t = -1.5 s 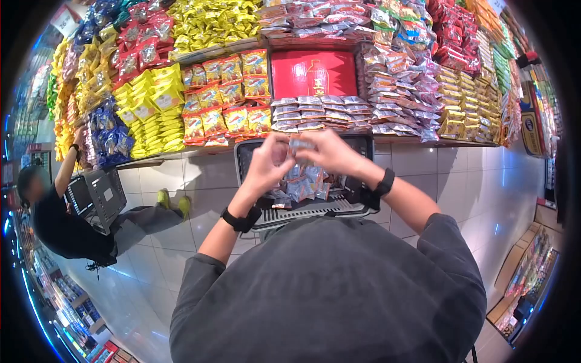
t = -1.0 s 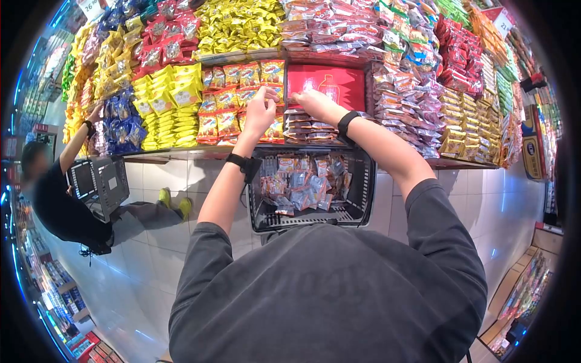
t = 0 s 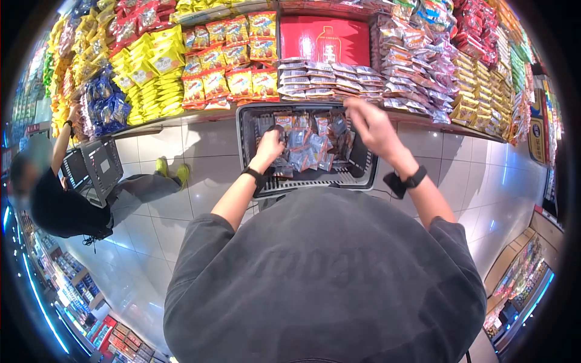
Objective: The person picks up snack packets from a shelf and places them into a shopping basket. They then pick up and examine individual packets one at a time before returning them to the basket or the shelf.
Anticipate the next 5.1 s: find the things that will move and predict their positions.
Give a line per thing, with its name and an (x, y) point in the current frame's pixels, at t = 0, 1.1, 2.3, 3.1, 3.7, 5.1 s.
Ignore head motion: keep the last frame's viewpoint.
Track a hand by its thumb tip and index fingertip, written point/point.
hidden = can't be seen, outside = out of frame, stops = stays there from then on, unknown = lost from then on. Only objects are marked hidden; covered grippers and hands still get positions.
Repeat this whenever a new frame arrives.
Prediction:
silver and orange snack packet: hidden (314, 147) (310, 58) (310, 61) (306, 58) hidden
left hand: (281, 142)/(280, 136) (319, 157)/(314, 135) (315, 79)/(299, 62) (310, 83)/(300, 64) (312, 82)/(303, 54) (287, 126)/(282, 122)
right hand: (353, 115)/(349, 104) (323, 146)/(323, 140) (326, 59)/(317, 51) (320, 65)/(308, 56) (315, 56)/(311, 48) (364, 167)/(362, 155)

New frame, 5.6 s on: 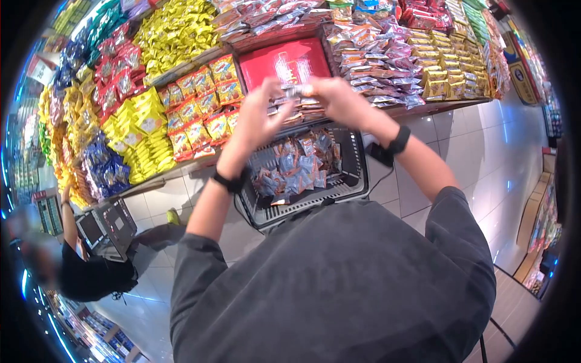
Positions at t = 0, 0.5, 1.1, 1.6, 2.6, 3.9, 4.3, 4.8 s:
silver and orange snack packet: (292, 93) (291, 81) (291, 81) (282, 74) (282, 207) (272, 82) (276, 83) (295, 83)
left hand: (296, 106)/(282, 88) (295, 101)/(279, 83) (288, 94)/(280, 81) (273, 73)/(274, 69) (274, 204)/(282, 174) (265, 92)/(263, 91) (267, 85)/(265, 85) (282, 85)/(276, 90)
right hand: (317, 99)/(301, 92) (309, 79)/(299, 72) (307, 80)/(298, 70) (322, 78)/(316, 66) (313, 225)/(308, 226) (283, 81)/(280, 78) (281, 83)/(278, 76) (308, 90)/(298, 79)

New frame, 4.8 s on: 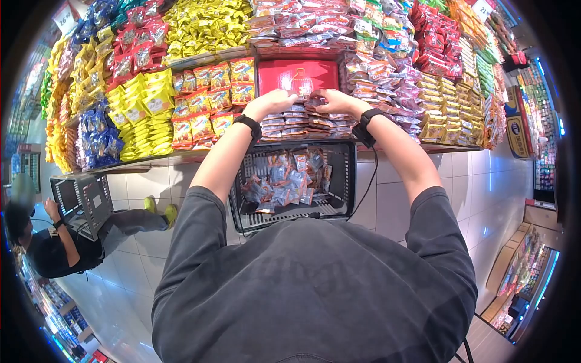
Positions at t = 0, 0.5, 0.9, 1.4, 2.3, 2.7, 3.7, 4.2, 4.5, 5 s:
silver and orange snack packet: hidden hidden hidden hidden hidden (308, 190) (358, 190) (358, 189) (360, 179) (360, 177)
silver and orange snack packet: hidden hidden hidden hidden (282, 177) (291, 180) (319, 192) (318, 192) (320, 184) (321, 187)
left hand: (295, 100)/(287, 103) (296, 99)/(287, 104) (296, 102)/(289, 104) (291, 95)/(294, 82) (285, 195)/(291, 170) (291, 190)/(292, 173) (310, 160)/(298, 152) (309, 160)/(294, 152) (295, 156)/(306, 138) (297, 159)/(308, 141)
right hand: (318, 110)/(310, 97) (315, 110)/(308, 97) (320, 107)/(313, 100) (325, 99)/(314, 85) (329, 199)/(322, 190) (323, 190)/(322, 175) (376, 191)/(365, 173) (377, 190)/(364, 175) (376, 182)/(364, 167) (376, 179)/(363, 165)

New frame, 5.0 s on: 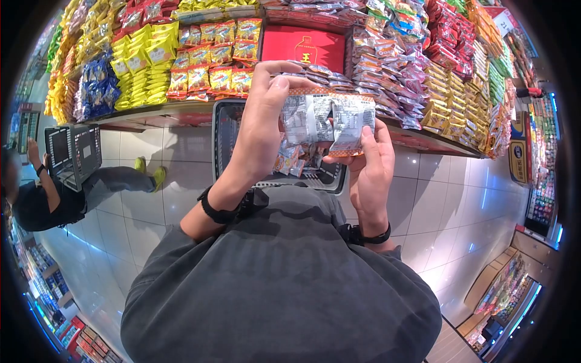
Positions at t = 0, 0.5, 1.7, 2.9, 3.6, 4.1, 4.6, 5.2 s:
silver and orange snack packet: (352, 124) (342, 127) (335, 128) (337, 58) (340, 72) (331, 66) (337, 70) (337, 70)
silver and orange snack packet: (306, 118) (297, 117) (283, 117) (282, 119) (286, 112) (282, 102) (272, 103) (273, 41)
left hand: (281, 78)/(297, 69) (321, 122)/(304, 74) (300, 113)/(312, 100) (280, 91)/(298, 105) (284, 91)/(299, 99) (275, 102)/(294, 80) (270, 90)/(268, 74) (257, 84)/(266, 84)
right hand: (370, 127)/(357, 114) (364, 130)/(352, 115) (355, 133)/(346, 118) (348, 53)/(353, 51) (342, 72)/(334, 68) (324, 63)/(321, 55) (288, 72)/(283, 75) (282, 43)/(282, 38)

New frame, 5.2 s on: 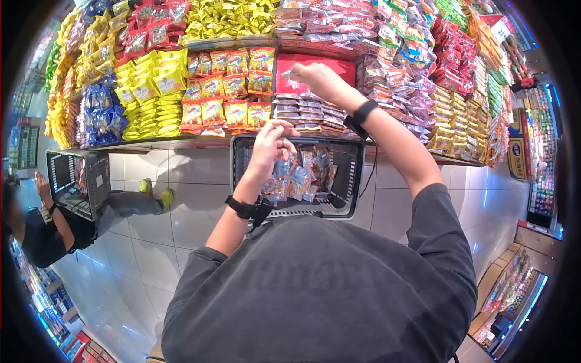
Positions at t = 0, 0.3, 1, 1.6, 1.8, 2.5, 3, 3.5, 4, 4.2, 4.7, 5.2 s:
silver and orange snack packet: (290, 75) (284, 88) (288, 83) stops
white snack packet with red ends: hidden hidden hidden (101, 188) (107, 184) (320, 210) (330, 218) (357, 239) (365, 266) (359, 270) (361, 273) (360, 276)
left hand: (281, 127)/(289, 126) (283, 140)/(289, 140) (91, 194)/(92, 169) (94, 185)/(95, 183) (102, 179)/(102, 174) (325, 217)/(322, 210) (311, 206)/(327, 210) (344, 259)/(349, 249) (362, 297)/(364, 270) (339, 292)/(373, 241) (349, 303)/(362, 263) (351, 302)/(365, 251)
right hand: (300, 79)/(300, 74) (286, 89)/(290, 90) (340, 117)/(336, 106) (343, 161)/(340, 151) (340, 165)/(337, 154) (343, 216)/(338, 202) (357, 221)/(355, 215) (377, 219)/(372, 212) (368, 253)/(361, 241) (366, 260)/(357, 245) (367, 273)/(353, 257) (362, 273)/(356, 258)

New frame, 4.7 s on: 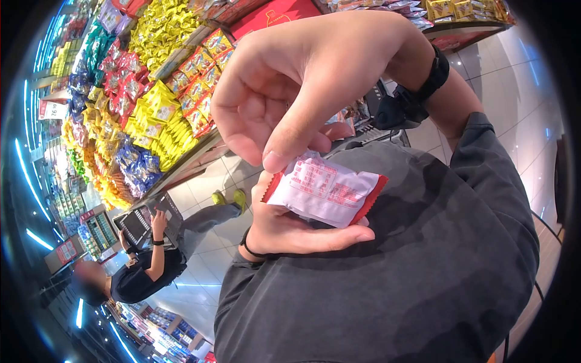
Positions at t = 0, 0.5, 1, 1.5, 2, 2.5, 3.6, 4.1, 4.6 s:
white snack packet with red ends: (323, 191) (323, 196) (294, 161) (251, 125) (257, 122) (256, 121) (253, 122) (244, 115) (245, 115)
left hand: (356, 241)/(345, 177) (359, 238)/(345, 157) (341, 193)/(323, 106) (296, 138)/(278, 112) (254, 134)/(266, 102) (264, 130)/(265, 98) (252, 126)/(250, 93) (245, 126)/(242, 124) (242, 130)/(243, 126)
right hand: (271, 185)/(264, 169) (266, 188)/(267, 169) (260, 140)/(249, 127) (264, 137)/(271, 116) (276, 129)/(274, 118) (271, 128)/(276, 115) (263, 123)/(250, 115) (256, 119)/(246, 109) (259, 126)/(252, 121)

